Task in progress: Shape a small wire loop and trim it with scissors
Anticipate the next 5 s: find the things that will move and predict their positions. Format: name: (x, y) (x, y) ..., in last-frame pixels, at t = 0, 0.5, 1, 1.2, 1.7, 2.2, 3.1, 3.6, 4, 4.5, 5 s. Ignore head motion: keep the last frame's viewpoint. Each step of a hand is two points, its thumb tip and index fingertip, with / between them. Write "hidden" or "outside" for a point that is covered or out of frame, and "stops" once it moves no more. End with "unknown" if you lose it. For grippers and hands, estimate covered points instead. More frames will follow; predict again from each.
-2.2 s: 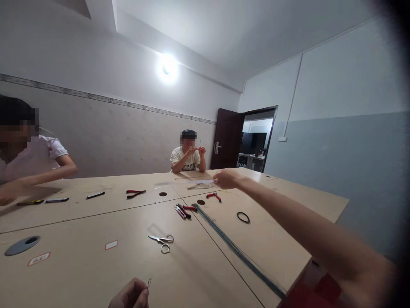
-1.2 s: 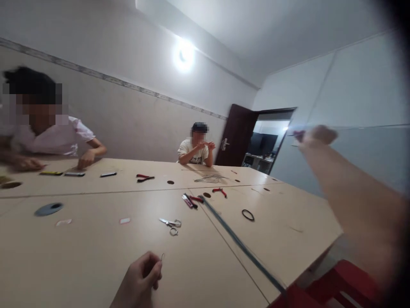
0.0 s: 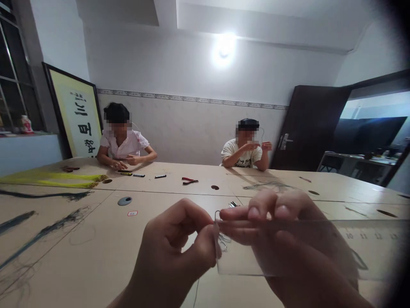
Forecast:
thin wire with small loop: (217, 219) (223, 232) (216, 228) (219, 227) (229, 232) (231, 232) (227, 232) (228, 232) (227, 228) (211, 215) (207, 222)
clear plastic ruler: (314, 249) (322, 259) (330, 266) (371, 234) (370, 212) (353, 197) (350, 202) (352, 204) (350, 206) hidden (341, 265)
left hand: (212, 227)/(210, 239) (208, 236)/(211, 250) (207, 238)/(209, 251) (206, 233)/(215, 247) (215, 235)/(225, 250) (215, 241)/(225, 255) (217, 239)/(222, 247) (232, 215)/(227, 220) (213, 234)/(221, 248) (202, 218)/(210, 231) (200, 225)/(206, 242)
right hand: (276, 225)/(287, 219) (276, 233)/(288, 250) (322, 264)/(329, 274) (271, 227)/(281, 247) (238, 229)/(228, 230) (226, 233)/(233, 246) (227, 229)/(232, 244) (232, 227)/(229, 240) (234, 225)/(236, 246) (301, 229)/(272, 220) (300, 238)/(287, 238)

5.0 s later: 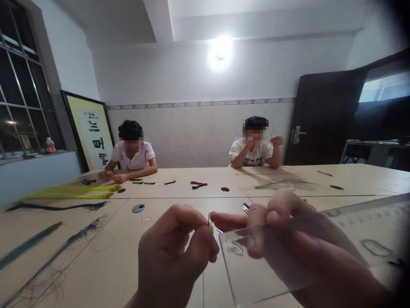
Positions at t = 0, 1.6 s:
thin wire with small loop: (209, 221) (217, 231)
left hand: (204, 224)/(208, 238) (211, 230)/(215, 244)
right hand: (288, 229)/(275, 229) (276, 230)/(271, 229)

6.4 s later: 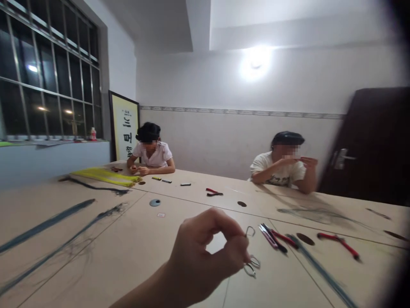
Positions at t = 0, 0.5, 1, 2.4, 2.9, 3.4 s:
thin wire with small loop: (249, 234) (247, 232) (240, 227) (241, 224) (240, 221) (237, 221)
clear plastic ruler: hidden hidden hidden (401, 286) (362, 276) (334, 268)
left hand: (246, 241)/(240, 244) (238, 239)/(241, 247) (228, 231)/(235, 243) (232, 228)/(234, 232) (242, 240)/(234, 232) (235, 228)/(232, 229)

